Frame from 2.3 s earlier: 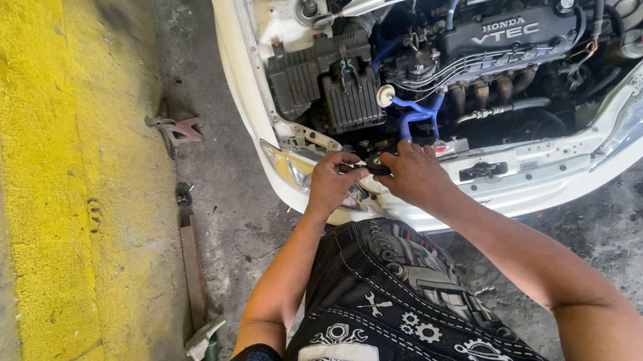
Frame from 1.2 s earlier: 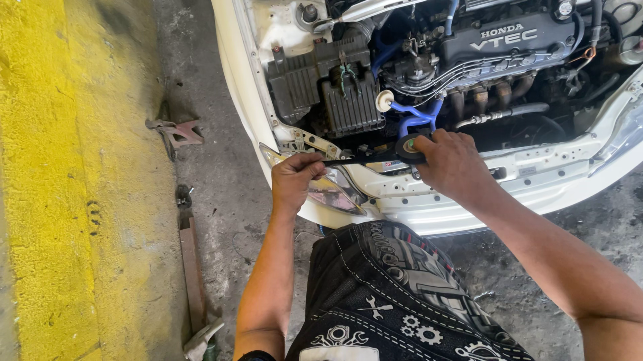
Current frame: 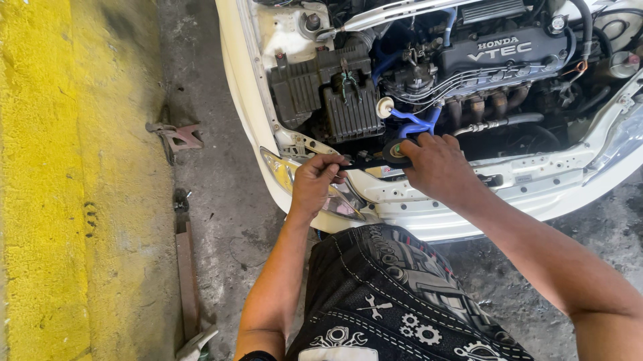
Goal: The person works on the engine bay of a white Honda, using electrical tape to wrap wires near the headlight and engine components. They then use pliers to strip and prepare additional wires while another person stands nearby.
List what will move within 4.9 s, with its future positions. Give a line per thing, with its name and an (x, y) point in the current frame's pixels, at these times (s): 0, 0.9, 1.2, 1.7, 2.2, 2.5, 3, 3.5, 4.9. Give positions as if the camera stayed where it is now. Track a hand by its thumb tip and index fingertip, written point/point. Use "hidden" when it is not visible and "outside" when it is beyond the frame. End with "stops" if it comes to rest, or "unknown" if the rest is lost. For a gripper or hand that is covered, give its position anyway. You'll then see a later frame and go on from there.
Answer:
black electrical tape roll: (399, 153) (390, 152) (386, 154) (382, 158) (428, 138) (426, 134) (423, 134) (415, 134) (399, 135)
small tape-wrapped pin: (347, 163) (360, 160) (364, 160) (332, 159) (302, 158) (310, 157) (323, 155) (337, 153) (359, 146)
left hand: (337, 167)/(340, 160) (359, 165)/(358, 156) (362, 163)/(360, 156) (360, 163)/(355, 160) (307, 161)/(306, 153) (319, 160)/(319, 151) (330, 156)/(326, 149) (334, 155)/(333, 148) (359, 152)/(356, 144)
right hand: (408, 170)/(406, 152) (400, 170)/(400, 152) (394, 171)/(395, 154) (398, 169)/(394, 156) (433, 156)/(437, 138) (432, 151)/(435, 133) (428, 151)/(431, 134) (424, 152)/(425, 135) (405, 154)/(406, 133)

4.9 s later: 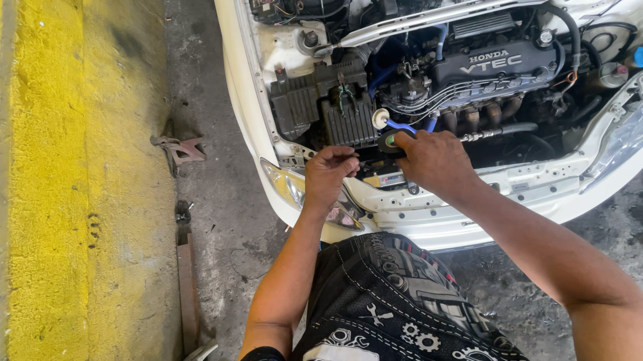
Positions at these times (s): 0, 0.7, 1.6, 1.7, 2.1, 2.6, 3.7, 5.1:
black electrical tape roll: (395, 142) (399, 132) (443, 117) (442, 116) (436, 117) (431, 120) (420, 119) (398, 126)
small tape-wrapped pin: (357, 153) hidden (313, 130) (323, 135) (328, 134) (338, 136) (352, 132) (369, 133)
left hand: (357, 159)/(354, 151) (379, 137)/(376, 130) (308, 130)/(310, 124) (317, 135)/(318, 129) (328, 137)/(328, 130) (339, 137)/(335, 131) (361, 136)/(354, 125) (373, 136)/(372, 128)
right hand: (401, 160)/(401, 140) (400, 150)/(414, 139) (449, 137)/(455, 121) (449, 136)/(454, 120) (443, 137)/(450, 123) (436, 138)/(443, 124) (421, 139)/(434, 123) (407, 145)/(410, 131)

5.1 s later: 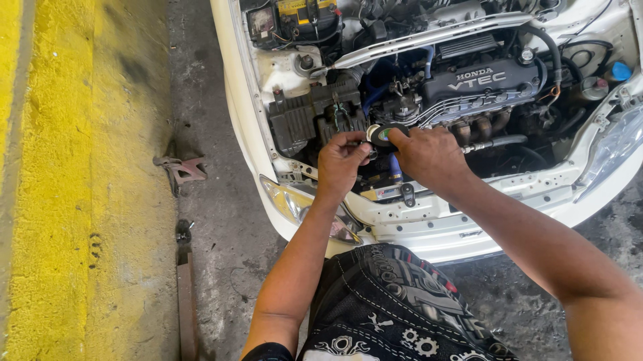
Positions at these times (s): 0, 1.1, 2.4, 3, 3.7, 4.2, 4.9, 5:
black electrical tape roll: (389, 135) (440, 118) (426, 121) (423, 121) (416, 123) (408, 124) (402, 124) (401, 124)
small tape-wrapped pin: (362, 142) (305, 146) (332, 143) (336, 140) (348, 140) (355, 139) (368, 133) (371, 132)
left hand: (366, 146)/(364, 138) (302, 145)/(303, 139) (333, 146)/(330, 140) (337, 141)/(334, 135) (349, 142)/(347, 133) (351, 140)/(353, 132) (364, 133)/(366, 125) (369, 131)/(368, 125)
right hand: (398, 153)/(400, 139) (449, 136)/(451, 122) (437, 133)/(439, 124) (435, 135)/(438, 127) (433, 140)/(433, 130) (423, 141)/(424, 128) (411, 143)/(416, 130) (410, 143)/(416, 129)

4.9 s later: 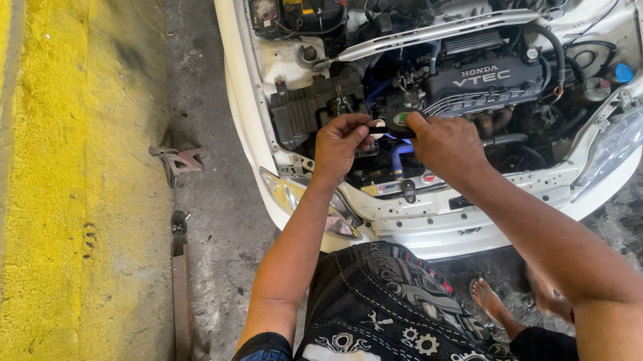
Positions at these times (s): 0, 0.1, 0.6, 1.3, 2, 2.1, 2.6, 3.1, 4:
black electrical tape roll: (403, 121) (402, 121) (392, 132) (359, 173) (322, 139) (318, 135) (300, 119) stops
small tape-wrapped pin: (369, 129) (372, 128) (371, 133) (352, 158) (287, 140) (288, 131) (352, 111) (414, 91) (393, 91)
left hand: (365, 130)/(367, 121) (370, 128)/(369, 121) (375, 135)/(370, 127) (348, 160)/(348, 155) (293, 145)/(289, 137) (292, 132)/(284, 122) (369, 143)/(377, 110) (393, 101)/(387, 83) (390, 83)/(391, 86)
right hand: (412, 140)/(417, 127) (411, 140)/(418, 127) (389, 159)/(398, 134) (357, 172)/(352, 169) (297, 130)/(285, 113) (293, 129)/(290, 113) (382, 105)/(372, 100) (415, 96)/(414, 93) (392, 87)/(393, 76)

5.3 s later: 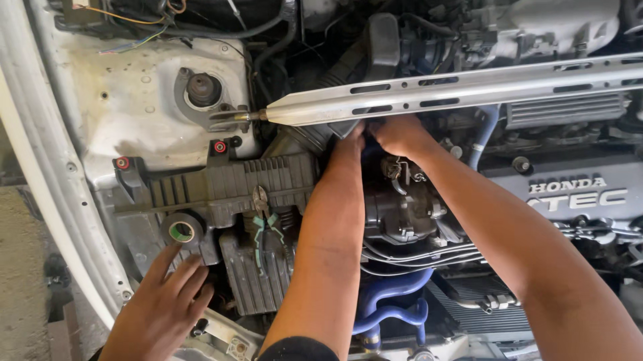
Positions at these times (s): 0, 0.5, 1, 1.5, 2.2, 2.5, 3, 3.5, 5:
left hand: (364, 116)/(366, 115) (357, 124)/(357, 121) (361, 126)/(354, 119) (365, 122)/(357, 113) (367, 113)/(371, 114) (366, 115)/(372, 121) (361, 114)/(366, 114) (361, 113)/(366, 116) (361, 115)/(367, 120)
right hand: (373, 129)/(373, 126) (376, 110)/(376, 108) (374, 112)/(378, 109) (380, 112)/(382, 109) (378, 114)/(380, 110) (375, 112)/(378, 110) (375, 108)/(379, 104) (372, 110)/(377, 107) (371, 111)/(377, 108)

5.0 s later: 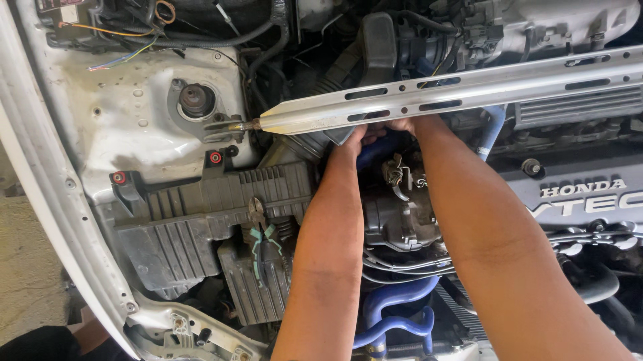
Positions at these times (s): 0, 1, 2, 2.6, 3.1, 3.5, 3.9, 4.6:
left hand: (370, 109)/(376, 114) (371, 106)/(381, 111) (371, 90)/(367, 83) (364, 113)/(368, 94) (356, 117)/(357, 104) (360, 110)/(369, 93) (365, 108)/(367, 96) (365, 113)/(365, 105)
right hand: (381, 106)/(388, 102) (384, 101)/(388, 97) (389, 99)/(390, 90) (382, 104)/(388, 101) (372, 105)/(378, 97) (381, 122)/(374, 110) (379, 121)/(377, 107) (381, 114)/(377, 115)

